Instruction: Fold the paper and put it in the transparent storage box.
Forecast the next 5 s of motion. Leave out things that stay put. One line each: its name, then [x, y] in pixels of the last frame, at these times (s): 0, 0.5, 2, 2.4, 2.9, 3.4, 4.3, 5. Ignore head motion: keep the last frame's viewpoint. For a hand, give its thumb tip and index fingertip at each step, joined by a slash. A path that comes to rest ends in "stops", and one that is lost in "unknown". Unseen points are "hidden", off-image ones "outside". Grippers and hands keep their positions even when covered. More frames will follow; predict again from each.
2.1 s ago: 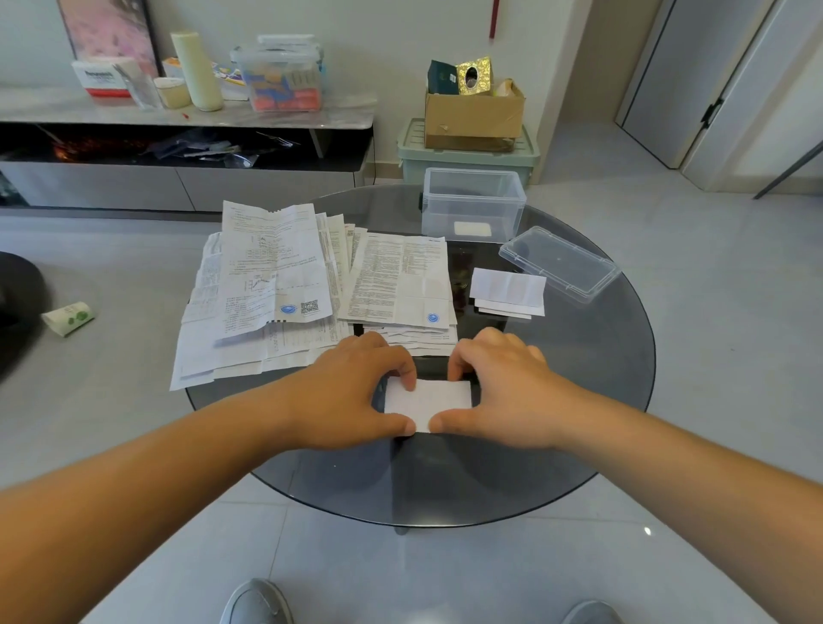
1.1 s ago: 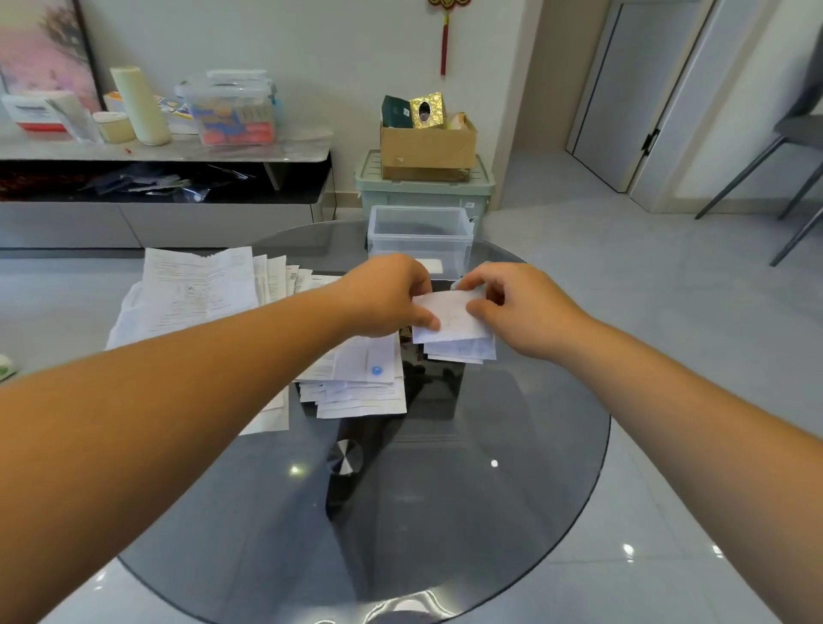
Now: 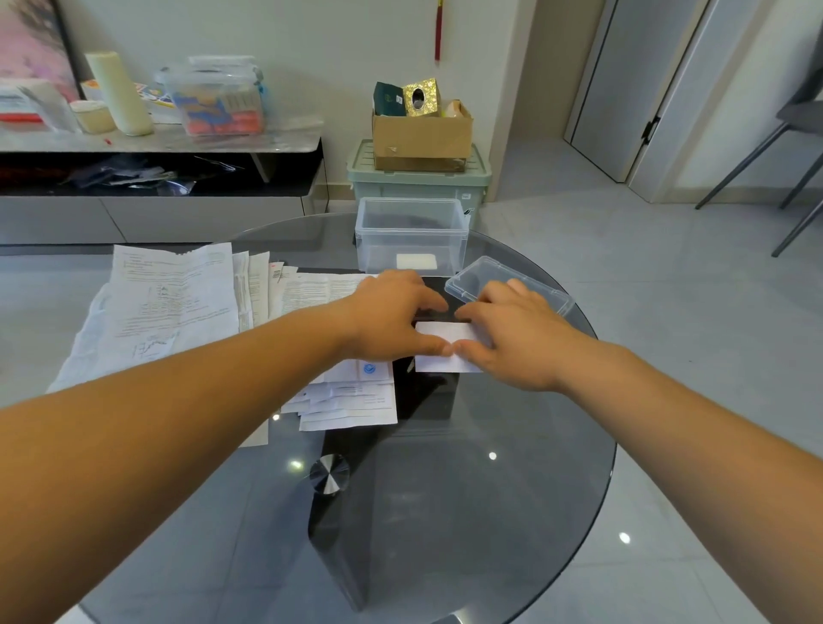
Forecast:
small white folded paper: [447, 346] [449, 349] [440, 368] stops
double-sided printed leaflet with blue logo: [324, 293] [324, 293] [329, 331] [321, 451] [331, 505] [342, 445] [342, 461] [362, 532]
left hand: [454, 345]/[448, 315] [438, 333]/[432, 289] [283, 344]/[292, 340] [293, 528]/[283, 517] outside/[267, 609] [311, 430]/[285, 402] [292, 522]/[316, 437] outside/[378, 547]
right hand: [450, 340]/[452, 316] [449, 333]/[451, 296] [339, 371]/[344, 337] [357, 547]/[348, 454] [386, 601]/[380, 559] [370, 463]/[385, 381] [384, 488]/[399, 404] [376, 576]/[372, 537]

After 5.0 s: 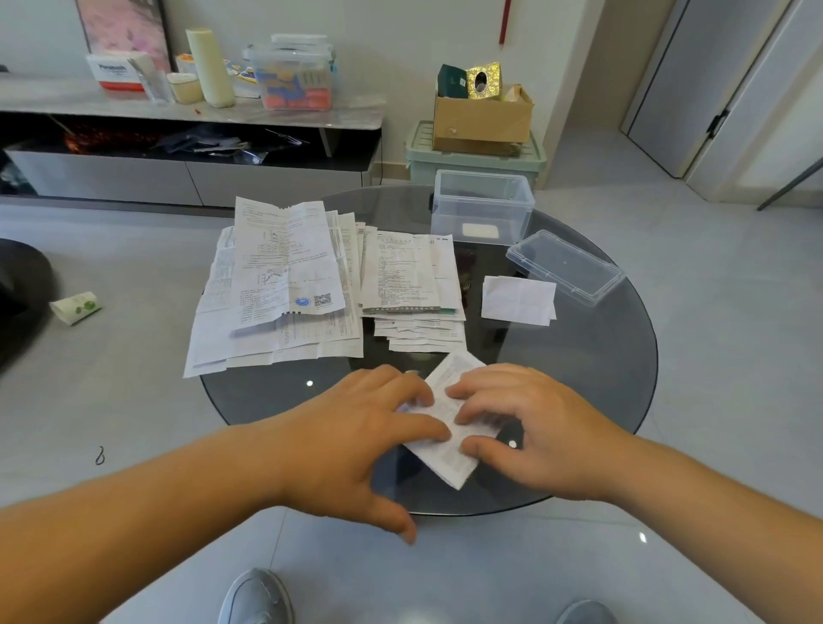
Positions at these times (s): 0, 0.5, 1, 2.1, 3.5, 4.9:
double-sided printed leaflet with blue logo: [445, 419] [446, 449] [441, 430] [449, 420] [528, 298] [530, 302]
left hand: [427, 530]/[459, 428] [427, 535]/[446, 441] [425, 443]/[425, 449] [424, 428]/[434, 370] [505, 283]/[493, 278] [441, 272]/[429, 254]
right hand: [460, 444]/[452, 425] [478, 422]/[439, 409] [461, 445]/[451, 429] [467, 449]/[460, 371] [536, 292]/[538, 289] [545, 271]/[557, 251]

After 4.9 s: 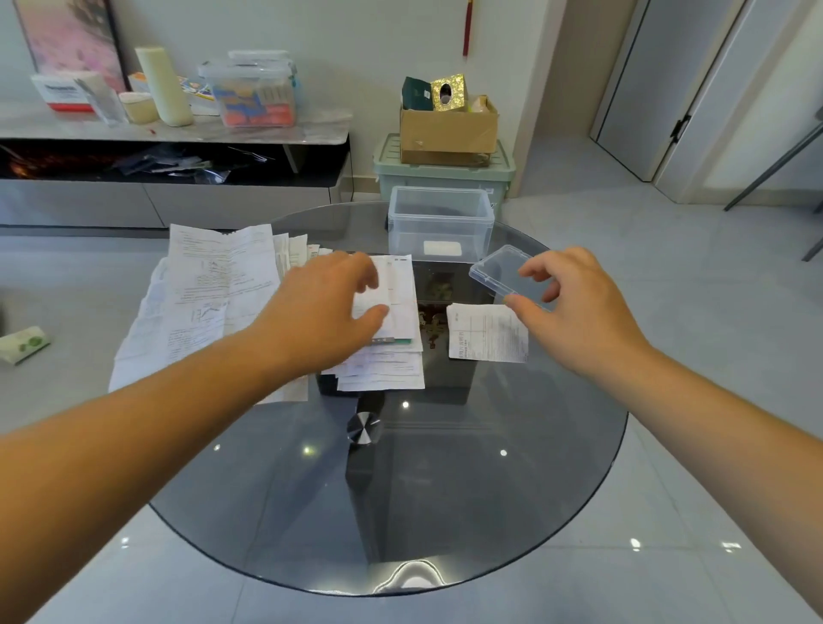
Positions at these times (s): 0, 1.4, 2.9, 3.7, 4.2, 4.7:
narrow leaflet with blank back: [379, 293] [347, 312] [361, 452] [369, 440] stops
left hand: [391, 302]/[379, 282] [348, 358]/[358, 312] [347, 459]/[317, 446] [355, 468]/[361, 400] [378, 481]/[369, 410] [379, 464]/[368, 409]
right hand: [504, 295]/[517, 272] [379, 339]/[383, 342] [396, 444]/[401, 450] [384, 449]/[397, 389] [389, 417]/[399, 376] [399, 421]/[412, 377]

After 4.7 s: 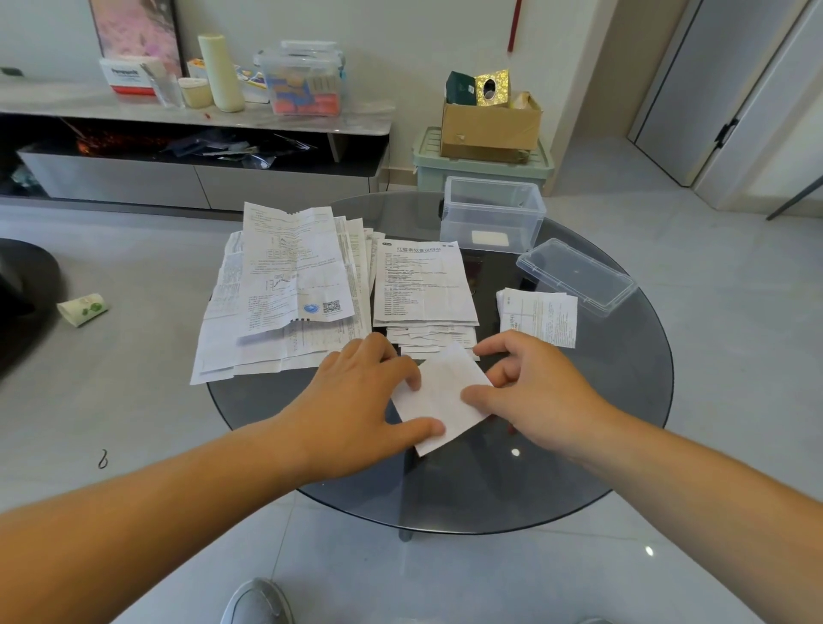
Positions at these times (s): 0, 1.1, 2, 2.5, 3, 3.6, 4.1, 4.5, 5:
narrow leaflet with blank back: [444, 398] [461, 390] [465, 388] [458, 389] [464, 390] [552, 326] [543, 331] [542, 330] [550, 330]
left hand: [443, 422]/[429, 375] [446, 392]/[427, 391] [457, 384]/[449, 358] [434, 393]/[449, 368] [466, 408]/[451, 372] [518, 313]/[518, 312] [515, 304]/[511, 299] [498, 307]/[489, 300] [419, 331]/[417, 291]
right hand: [458, 388]/[469, 350] [473, 398]/[480, 403] [468, 393]/[490, 360] [482, 395]/[489, 362] [458, 418]/[474, 376] [562, 329]/[560, 328] [561, 324]/[575, 307] [558, 320]/[576, 306] [490, 364]/[507, 371]

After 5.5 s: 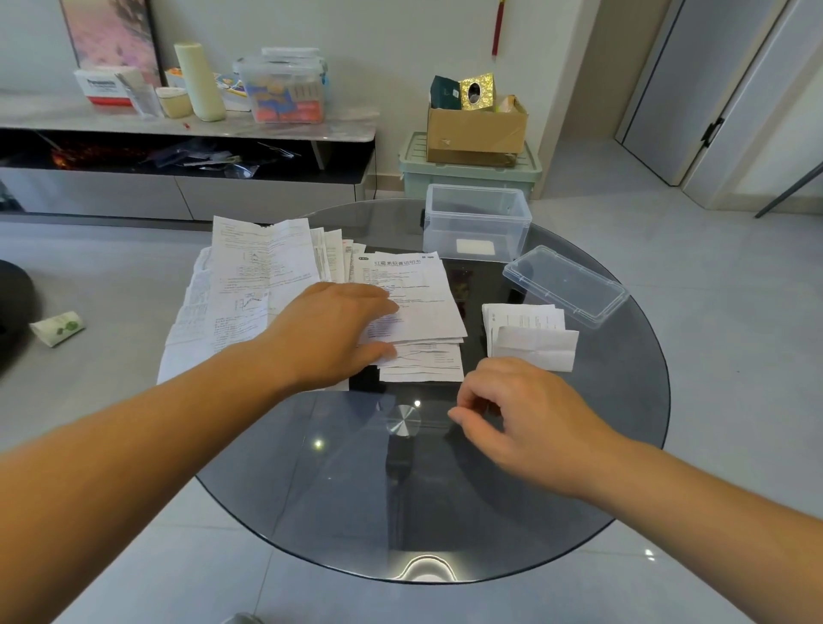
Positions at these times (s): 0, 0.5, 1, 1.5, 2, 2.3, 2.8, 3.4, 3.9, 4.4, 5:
wide leaflet with bold title and blank back: [411, 296] [411, 290] [407, 400] [413, 444] [412, 423] [417, 430] [416, 431] [428, 441] [424, 402] [437, 397] [439, 469]
left hand: [399, 343]/[399, 306] [380, 316]/[386, 325] [389, 452]/[381, 452] [414, 503]/[402, 455] [388, 432]/[368, 406] [410, 448]/[403, 358] [396, 455]/[405, 386] [412, 482]/[415, 401] [426, 416]/[427, 343] [412, 403]/[427, 373] [392, 459]/[426, 426]
right hand: [450, 411]/[462, 420] [462, 395]/[470, 406] [440, 480]/[435, 387] [463, 486]/[448, 484] [460, 414]/[482, 347] [431, 435]/[449, 375] [443, 449]/[461, 384] [445, 415]/[475, 374] [463, 398]/[455, 387] [465, 372]/[457, 373] [461, 408]/[460, 374]

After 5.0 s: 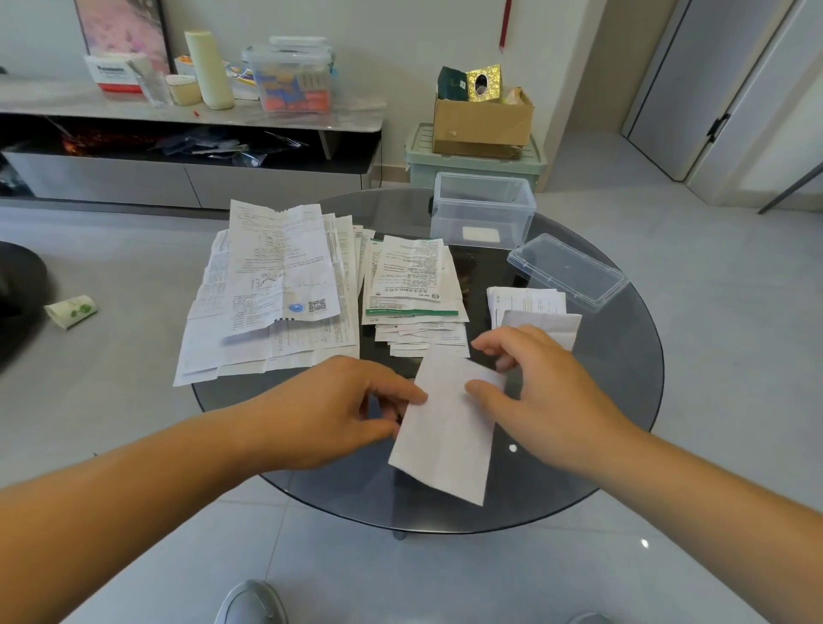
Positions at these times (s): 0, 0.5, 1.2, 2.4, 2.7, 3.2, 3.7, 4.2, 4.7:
wide leaflet with bold title and blank back: [449, 427] [442, 425] [444, 395] [446, 408] [451, 411] [510, 371] [532, 332] [536, 332] [505, 342]
left hand: [403, 424]/[435, 395] [421, 470]/[424, 430] [449, 413]/[424, 359] [432, 428]/[439, 361] [440, 416]/[443, 366] [492, 347]/[493, 347] [512, 316]/[501, 288] [533, 333]/[509, 272] [393, 298]/[386, 269]
right hand: [467, 379]/[467, 348] [450, 455]/[443, 411] [437, 402]/[455, 347] [433, 430]/[465, 378] [448, 416]/[454, 383] [520, 351]/[515, 358] [540, 321]/[553, 290] [540, 308]/[555, 280] [462, 345]/[467, 340]

